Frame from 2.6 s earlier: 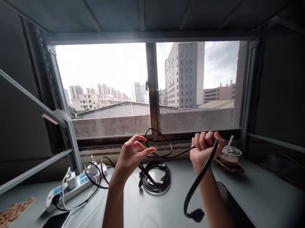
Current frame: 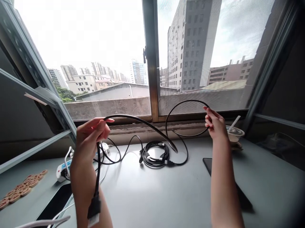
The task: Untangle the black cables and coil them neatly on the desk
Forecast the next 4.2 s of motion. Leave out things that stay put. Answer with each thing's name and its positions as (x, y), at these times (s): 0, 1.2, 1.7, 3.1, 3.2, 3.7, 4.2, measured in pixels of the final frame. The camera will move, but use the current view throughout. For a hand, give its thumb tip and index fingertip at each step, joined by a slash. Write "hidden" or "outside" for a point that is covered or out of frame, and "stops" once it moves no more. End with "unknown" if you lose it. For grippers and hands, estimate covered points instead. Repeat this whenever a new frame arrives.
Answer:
black HDMI cable: (168, 133) (169, 141) (173, 139) (161, 139) (167, 143) (174, 136) (163, 130)
left hand: (106, 122)/(111, 120) (161, 126)/(159, 127) (156, 130)/(157, 139) (149, 123)/(144, 111) (150, 121)/(143, 109) (158, 122)/(160, 131) (147, 121)/(141, 133)
right hand: (206, 109)/(204, 108) (174, 125)/(172, 114) (183, 116)/(179, 115) (172, 138)/(167, 142) (177, 141)/(164, 135) (173, 128)/(168, 117) (167, 123)/(168, 112)

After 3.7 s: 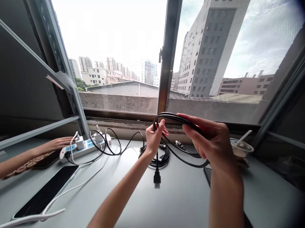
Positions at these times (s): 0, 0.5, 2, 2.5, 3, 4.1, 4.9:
black HDMI cable: (180, 136) (169, 129) (174, 130) (167, 113) (173, 119) (163, 126) (160, 134)
left hand: (165, 120)/(165, 129) (154, 118)/(146, 129) (176, 138)/(178, 156) (151, 111)/(154, 119) (151, 112)/(154, 120) (141, 110)/(150, 125) (155, 123)/(154, 131)
right hand: (182, 126)/(178, 115) (175, 123)/(176, 112) (180, 122)/(178, 107) (184, 112)/(187, 101) (186, 122)/(200, 95) (178, 114)/(175, 106) (171, 118)/(166, 114)

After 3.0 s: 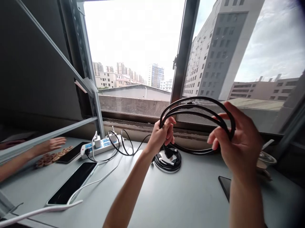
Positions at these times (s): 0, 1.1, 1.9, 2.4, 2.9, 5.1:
black HDMI cable: (196, 124) (184, 130) (182, 137) (182, 139) (171, 144) hidden
left hand: (174, 117)/(175, 124) (164, 114)/(171, 129) (179, 127)/(176, 135) (178, 121)/(171, 136) (168, 118)/(159, 132) unknown
right hand: (212, 127)/(227, 103) (199, 119)/(195, 111) (193, 123)/(187, 119) (188, 129)/(193, 142) (178, 130)/(174, 119) (180, 143)/(181, 137)

